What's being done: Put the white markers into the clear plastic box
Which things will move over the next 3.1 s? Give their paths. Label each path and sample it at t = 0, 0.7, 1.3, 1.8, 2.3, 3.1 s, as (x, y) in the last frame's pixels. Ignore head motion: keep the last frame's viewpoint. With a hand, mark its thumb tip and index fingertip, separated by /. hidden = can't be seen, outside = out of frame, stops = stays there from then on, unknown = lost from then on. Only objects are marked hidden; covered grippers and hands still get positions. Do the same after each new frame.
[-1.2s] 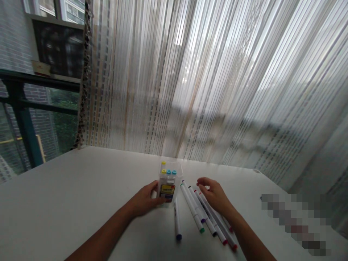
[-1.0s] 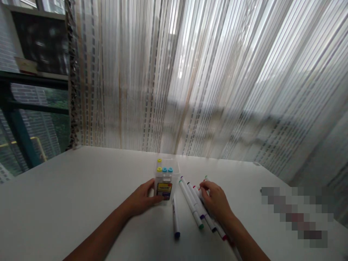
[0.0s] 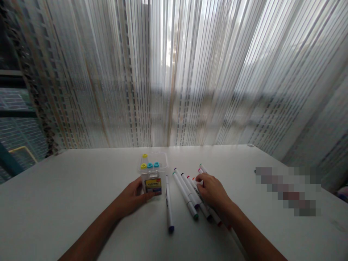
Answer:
right hand: (200, 183)/(195, 182) (201, 184)/(195, 182) (198, 183)/(194, 181) (196, 183)/(193, 181) (191, 179)/(191, 179) (193, 186)/(191, 180)

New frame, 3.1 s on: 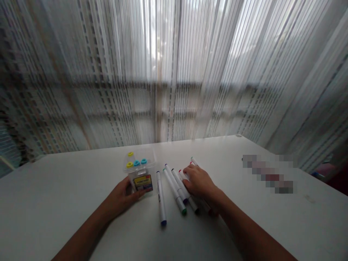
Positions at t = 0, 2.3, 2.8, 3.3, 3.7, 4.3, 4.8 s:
white marker with red cap: (195, 191) (137, 166) (138, 167) (138, 171) stops
right hand: (185, 179)/(183, 174) (134, 156)/(131, 159) (135, 155)/(129, 162) (175, 165)/(173, 167) (180, 180)/(178, 175) (180, 180)/(178, 175) (175, 185)/(175, 183)

